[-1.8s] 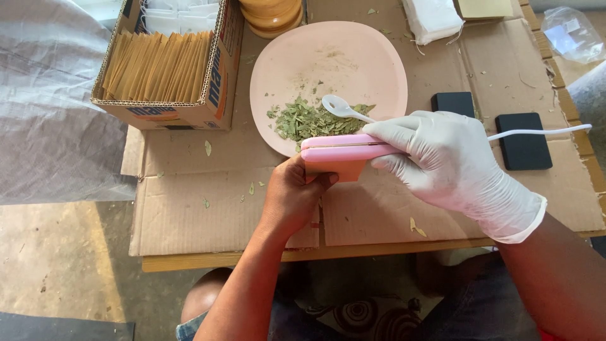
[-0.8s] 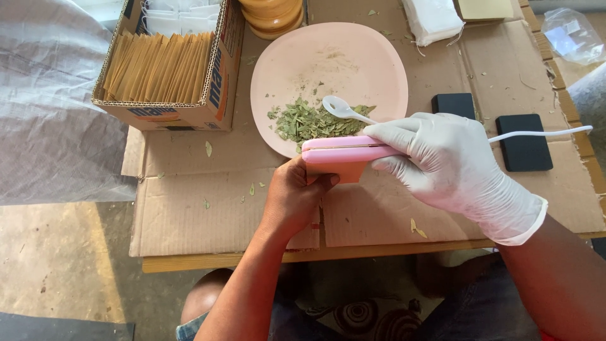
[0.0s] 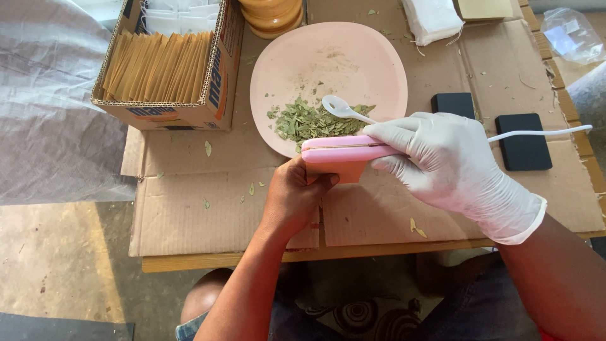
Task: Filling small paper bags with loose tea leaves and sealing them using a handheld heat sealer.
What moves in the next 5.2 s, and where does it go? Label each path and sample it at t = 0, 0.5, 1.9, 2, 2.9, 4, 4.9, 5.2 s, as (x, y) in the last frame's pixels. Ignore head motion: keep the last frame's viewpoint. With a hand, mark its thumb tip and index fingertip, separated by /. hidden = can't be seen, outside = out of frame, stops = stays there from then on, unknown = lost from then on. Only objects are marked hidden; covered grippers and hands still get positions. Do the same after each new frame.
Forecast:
pink handheld heat sealer: (371, 147) (371, 148) (372, 147) (372, 147) (372, 147) (374, 148) (485, 68) (489, 71)
brown paper pouch: (341, 170) (341, 171) (342, 171) (342, 171) (342, 171) (342, 171) (329, 163) (335, 167)
left hand: (334, 179)/(335, 170) (335, 179)/(337, 168) (337, 176)/(336, 168) (337, 177)/(336, 168) (337, 177)/(336, 170) (335, 175)/(334, 173) (326, 169)/(323, 144) (333, 172)/(326, 145)
right hand: (371, 160)/(366, 129) (373, 161)/(365, 130) (372, 161)/(364, 129) (373, 160)/(366, 128) (373, 160)/(367, 128) (377, 165)/(364, 122) (485, 83)/(505, 73) (385, 120)/(375, 120)

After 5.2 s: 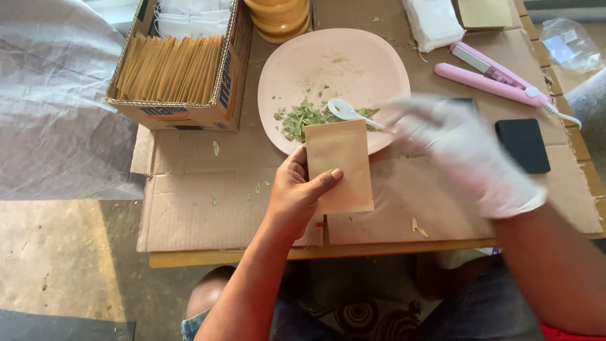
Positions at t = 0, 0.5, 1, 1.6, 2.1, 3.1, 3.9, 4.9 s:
brown paper pouch: (340, 167) (336, 178) (304, 156) (138, 57) (172, 46) (183, 45) (179, 55) (302, 85)
left hand: (339, 170)/(332, 145) (310, 156)/(314, 158) (278, 141)/(283, 148) (101, 19)/(73, 50) (141, 11)/(140, 27) (181, 48)/(177, 65) (159, 11)/(176, 11) (260, 74)/(248, 54)
right hand: (389, 121)/(380, 121) (353, 163)/(353, 151) (364, 157)/(357, 145) (332, 212)/(321, 201) (323, 118)/(317, 100) (330, 112)/(328, 99) (335, 106)/(332, 96) (317, 109)/(319, 88)

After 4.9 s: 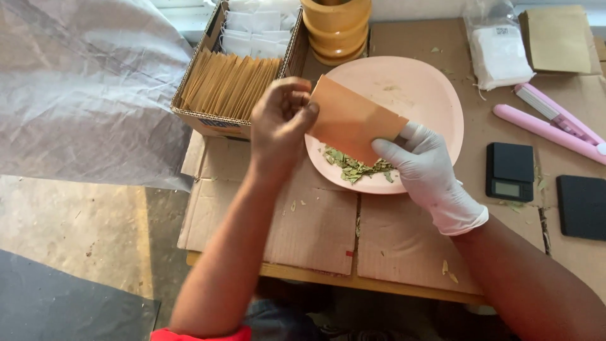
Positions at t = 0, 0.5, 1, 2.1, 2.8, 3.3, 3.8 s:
brown paper pouch: (354, 119) (332, 79) (224, 40) (234, 74) (247, 66) stops
left hand: (315, 106)/(306, 85) (286, 58)/(309, 46) (197, 56)/(195, 37) (218, 99)/(219, 77) (237, 78)/(240, 58) (236, 86)/(245, 70) (232, 84)/(247, 81)
right hand: (365, 144)/(370, 123) (391, 128)/(383, 118) (388, 133)/(379, 122) stops

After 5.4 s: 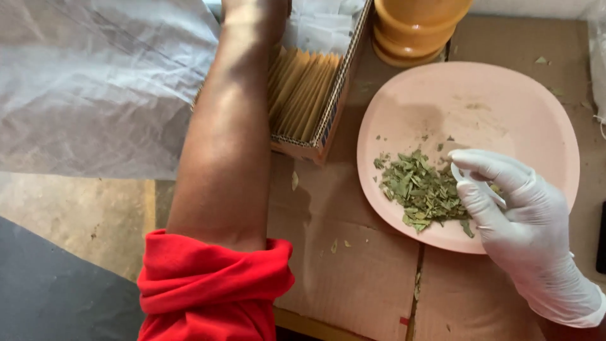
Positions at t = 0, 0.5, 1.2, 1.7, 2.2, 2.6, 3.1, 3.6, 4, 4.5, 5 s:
white drawstring tea bag: hidden hidden (323, 16) (439, 202) (462, 205) (466, 214) (458, 211) (460, 214) (479, 229) (500, 258) (505, 250)
right hand: (462, 185)/(460, 160) (462, 188)/(457, 166) (462, 198)/(459, 174) (460, 218)/(481, 169) (489, 218)/(505, 184) outside outside outside outside (529, 273)/(533, 270) (528, 275)/(531, 257)

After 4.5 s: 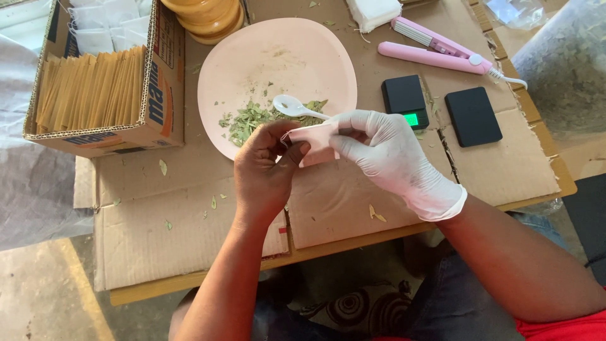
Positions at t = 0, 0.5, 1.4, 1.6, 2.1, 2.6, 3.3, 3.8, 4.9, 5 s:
white drawstring tea bag: (315, 143) (314, 136) (347, 95) (389, 79) (409, 82) (405, 87) (404, 89) stops
left hand: (309, 146)/(297, 126) (309, 140)/(293, 117) (313, 147)/(288, 114) (301, 147)/(284, 117) (302, 149)/(286, 121) (305, 151)/(289, 124) (299, 150)/(284, 123) (291, 144)/(282, 124) (292, 148)/(286, 130) (293, 148)/(286, 131)
right hand: (326, 141)/(322, 137) (330, 144)/(322, 130) (361, 117)/(365, 85) (399, 97)/(391, 57) (407, 88)/(391, 72) (437, 95)/(390, 68) (444, 83)/(431, 62) (436, 83)/(421, 69) (417, 70)/(411, 61) (416, 69)/(409, 62)

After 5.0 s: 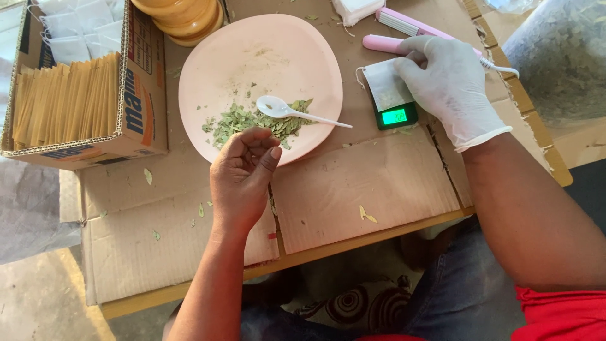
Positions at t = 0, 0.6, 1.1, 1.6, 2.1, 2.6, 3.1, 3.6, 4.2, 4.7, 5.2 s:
white drawstring tea bag: (387, 83) (385, 79) (385, 69) (388, 65) (385, 71) (388, 78) (384, 85) (384, 85) (384, 85) (378, 88) (373, 83)
right hand: (402, 62)/(395, 55) (405, 60)/(389, 47) (408, 50)/(407, 21) (411, 50)/(408, 22) (402, 54)/(396, 39) (412, 59)/(400, 43) (413, 60)/(401, 42) (418, 53)/(404, 46) (411, 53)/(403, 49) (391, 69)/(370, 42) (382, 68)/(373, 32)

